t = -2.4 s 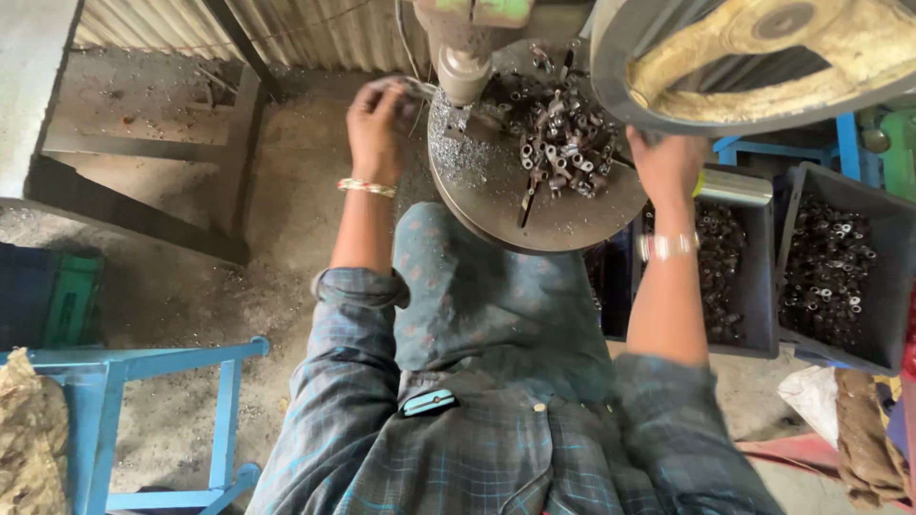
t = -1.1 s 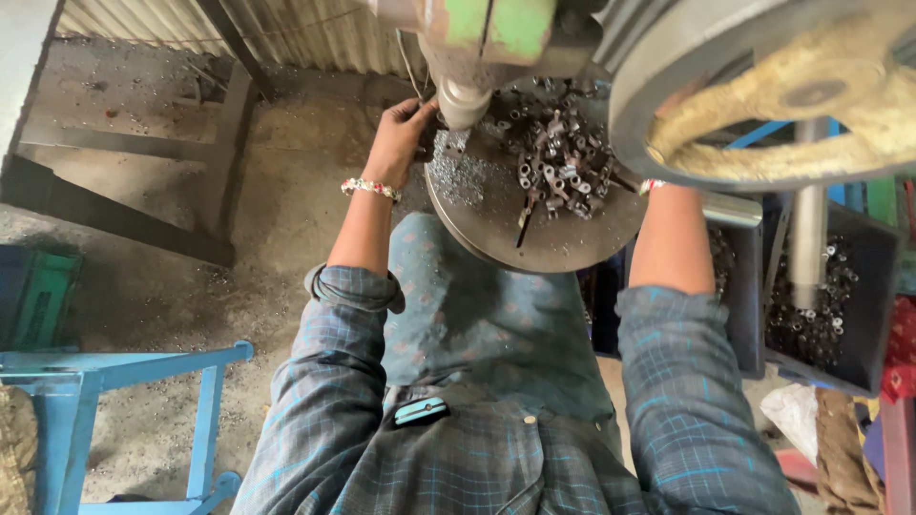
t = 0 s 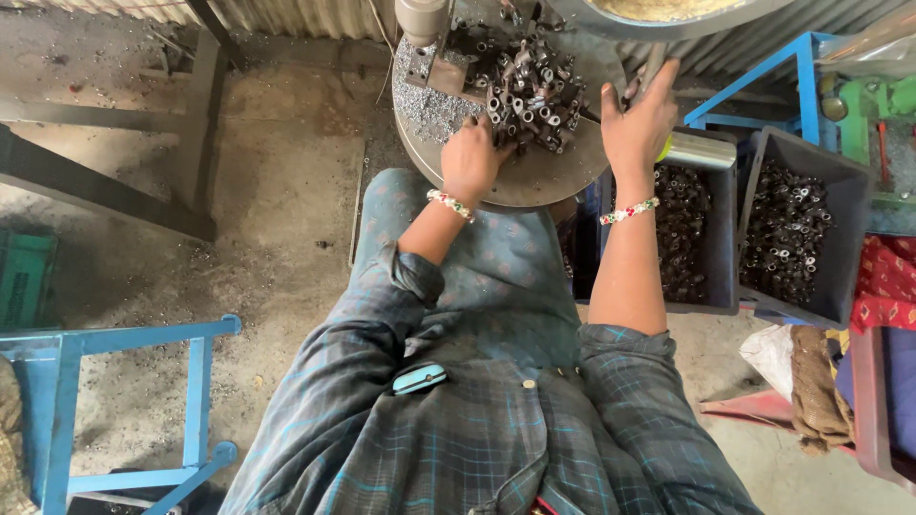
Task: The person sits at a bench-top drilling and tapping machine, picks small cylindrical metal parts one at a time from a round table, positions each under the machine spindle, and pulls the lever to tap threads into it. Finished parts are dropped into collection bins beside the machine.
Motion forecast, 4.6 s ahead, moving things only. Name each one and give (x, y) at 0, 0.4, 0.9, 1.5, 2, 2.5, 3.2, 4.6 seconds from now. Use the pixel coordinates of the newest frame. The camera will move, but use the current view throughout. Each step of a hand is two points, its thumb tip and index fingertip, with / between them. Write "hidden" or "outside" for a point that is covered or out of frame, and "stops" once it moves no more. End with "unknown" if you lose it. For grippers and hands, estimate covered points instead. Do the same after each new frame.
steel feed lever: (653, 69) (653, 69) (652, 75) (651, 81) (647, 82) (732, 141) (652, 85) hidden
handful of small metal parts: (470, 120) (493, 136) (356, 75) (381, 53) (394, 52) (390, 54) (378, 69) (356, 41)
left hand: (511, 143)/(485, 128) (499, 132)/(475, 123) (341, 54)/(344, 50) (384, 41)/(378, 38) (396, 35)/(398, 32) (401, 47)/(400, 44) (365, 39)/(369, 71) (318, 16)/(332, 31)
right hand: (604, 84)/(674, 45) (607, 85)/(667, 50) (608, 87)/(671, 46) (609, 90)/(657, 59) (607, 83)/(652, 63) outside (603, 99)/(664, 64) (601, 48)/(672, 7)

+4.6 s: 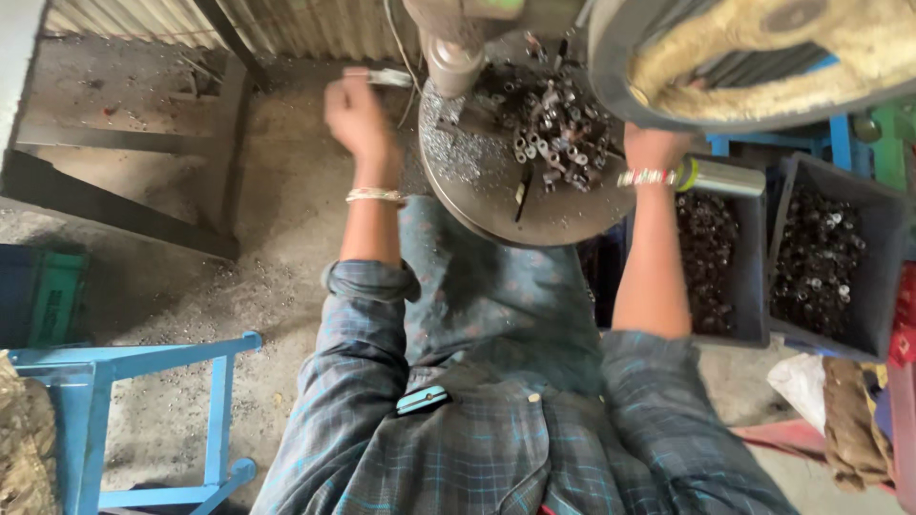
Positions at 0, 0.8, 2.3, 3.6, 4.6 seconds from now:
handful of small metal parts: (384, 79) hidden (411, 83) (399, 80) (422, 98)
left hand: (347, 56)/(361, 70) (562, 177)/(530, 161) (435, 77)/(422, 75) (392, 63)/(394, 70) (420, 67)/(415, 83)
right hand: (628, 82)/(702, 44) (629, 115)/(701, 83) (636, 121)/(702, 87) (622, 81)/(671, 73) (632, 133)/(700, 104)

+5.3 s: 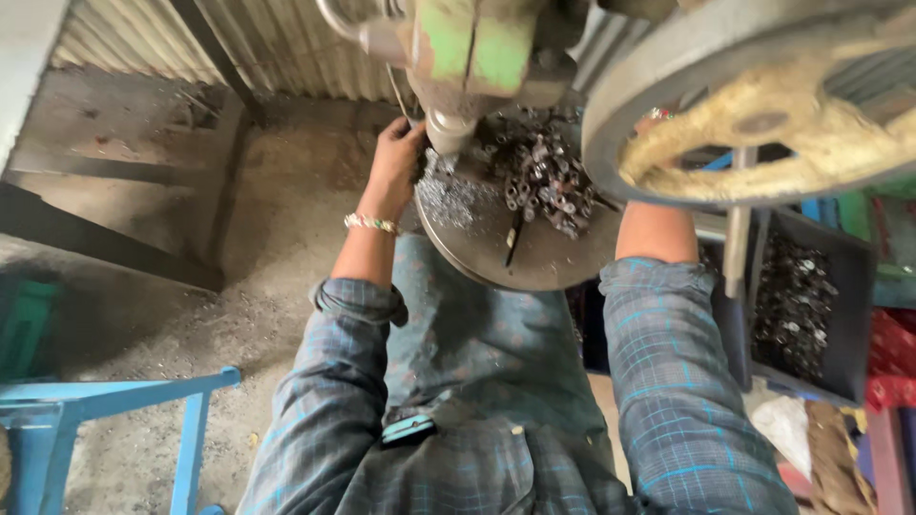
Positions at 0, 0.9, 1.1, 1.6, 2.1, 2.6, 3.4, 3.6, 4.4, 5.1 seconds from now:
steel feed lever: (739, 229) (667, 166) (661, 157) (657, 163) (655, 168) (668, 166) (672, 168) (673, 170) (672, 178) (734, 236)
handful of small metal parts: (421, 143) (255, 84) (304, 164) hidden hidden hidden hidden hidden hidden hidden
handful of small metal parts: hidden hidden hidden hidden hidden (478, 200) (384, 190) (377, 149) (406, 139) (407, 147)
left hand: (428, 110)/(430, 118) (247, 38)/(259, 55) (279, 142)/(281, 139) (561, 203)/(539, 187) (555, 167)/(553, 168) (491, 199)/(487, 189) (381, 174)/(374, 166) (379, 134)/(371, 132) (415, 118)/(408, 117) (420, 132)/(418, 137)
right hand: (627, 49)/(679, 30) (619, 196)/(653, 198) (613, 182)/(646, 186) (618, 179)/(646, 182) (615, 182)/(644, 184) (624, 179)/(655, 179) (627, 179)/(658, 183) (629, 180)/(658, 182) (629, 182)/(662, 175) (620, 51)/(668, 27)

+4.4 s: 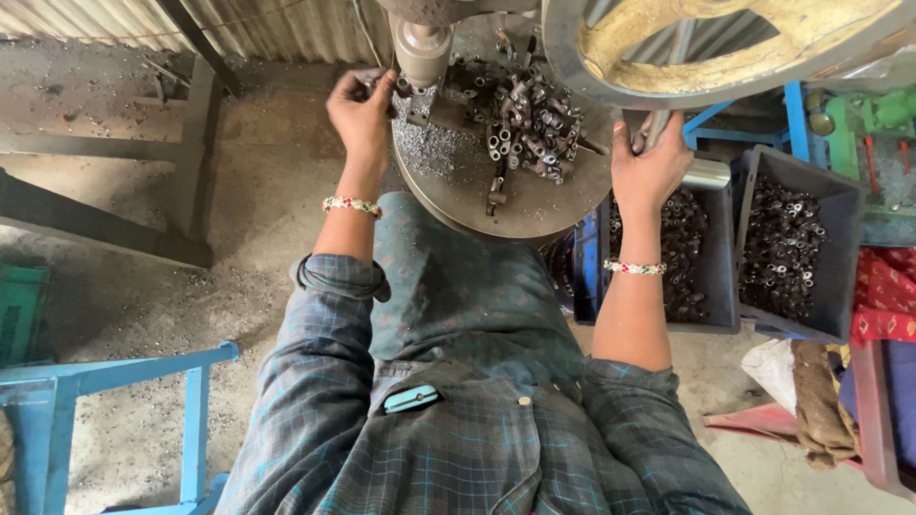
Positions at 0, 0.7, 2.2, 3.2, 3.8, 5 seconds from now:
steel feed lever: (660, 117) (723, 174) (660, 77) (673, 63) (662, 30) (667, 28)
handful of small metal parts: (384, 92) (385, 100) (392, 108) (279, 110) hidden (375, 97)
left hand: (391, 68)/(383, 68) (397, 83)/(396, 88) (390, 79)/(390, 90) (245, 74)/(260, 76) (500, 194)/(486, 178) (382, 76)/(374, 79)
right hand: (616, 125)/(649, 115) outside (600, 127)/(634, 117) (608, 129)/(645, 113) (602, 95)/(641, 73) (604, 97)/(641, 82)

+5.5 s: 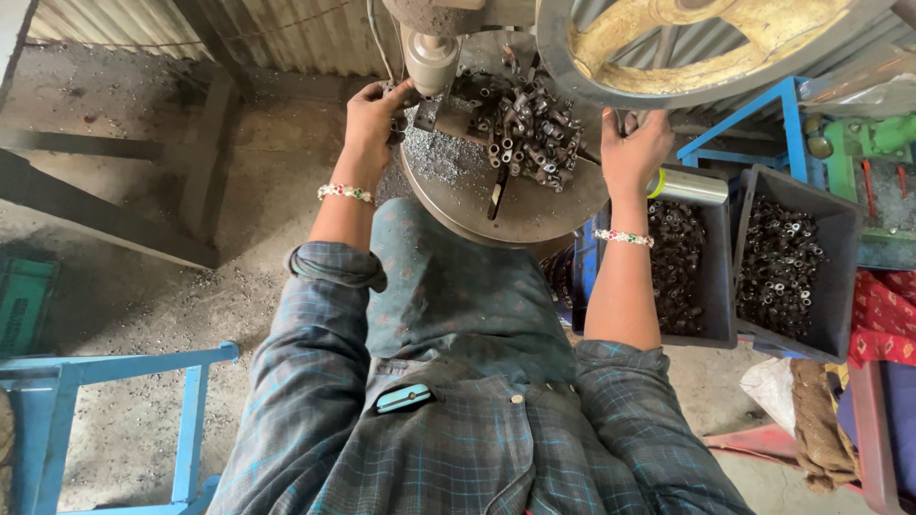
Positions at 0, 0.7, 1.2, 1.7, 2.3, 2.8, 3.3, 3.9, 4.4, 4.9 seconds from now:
steel feed lever: (664, 51) (714, 186) (653, 92) (659, 57) (654, 78) (742, 208) (603, 76) (596, 32) (585, 31) (587, 31)
handful of small metal parts: (398, 109) (393, 101) (368, 104) (388, 95) (393, 99) (382, 122) (337, 123) (339, 110) (353, 99) (391, 213)
left hand: (413, 84)/(408, 91) (405, 98)/(405, 94) (363, 79)/(359, 98) (384, 66)/(381, 86) (402, 75)/(395, 94) (382, 95)/(388, 100) (348, 67)/(350, 81) (338, 68)/(343, 66) (367, 59)/(372, 61) (342, 144)/(348, 143)
right hand: (605, 110)/(636, 103) outside (596, 136)/(663, 102) (594, 133)/(658, 98) (594, 132)/(626, 125) (577, 68)/(639, 33) outside (568, 104)/(620, 85) (559, 133)/(601, 119) (563, 126)/(601, 114)

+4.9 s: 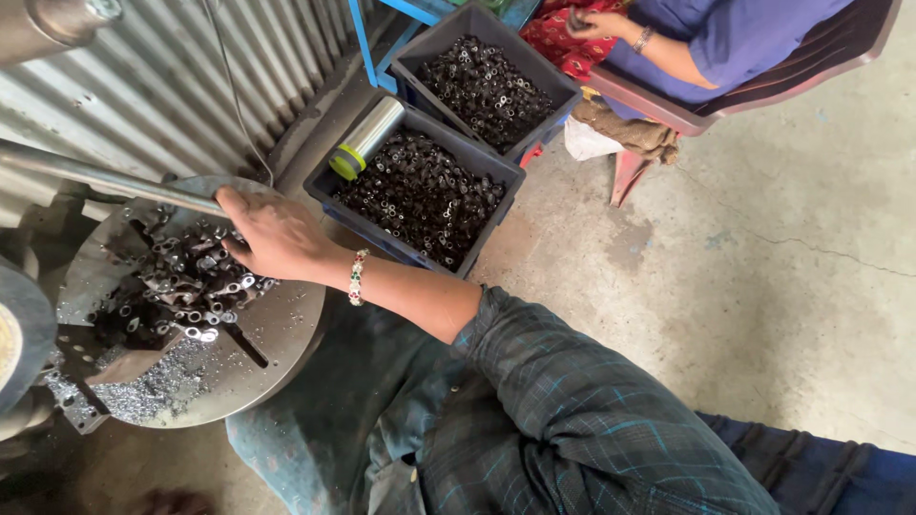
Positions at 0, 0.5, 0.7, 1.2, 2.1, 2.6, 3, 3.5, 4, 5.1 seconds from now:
steel feed lever: (122, 182) (132, 186) (130, 189) (143, 200) (219, 136) (220, 136) (221, 136) (222, 136) (228, 154) (240, 151)
handful of small metal parts: (229, 436) (341, 429) (352, 420) (402, 308) hidden hidden hidden hidden hidden hidden
left hand: (122, 459)/(126, 448) (317, 422)/(321, 407) (327, 415)/(337, 399) (382, 263)/(395, 266) (381, 318)/(387, 297) (298, 337)/(313, 309) (297, 330)/(328, 305) (310, 336)/(298, 332) (236, 306)/(206, 304) (93, 384)/(83, 377)
right hand: (224, 238)/(228, 200) (219, 239)/(217, 195) (220, 244)/(210, 198) (219, 250)/(208, 204) (241, 199)/(243, 155) unknown

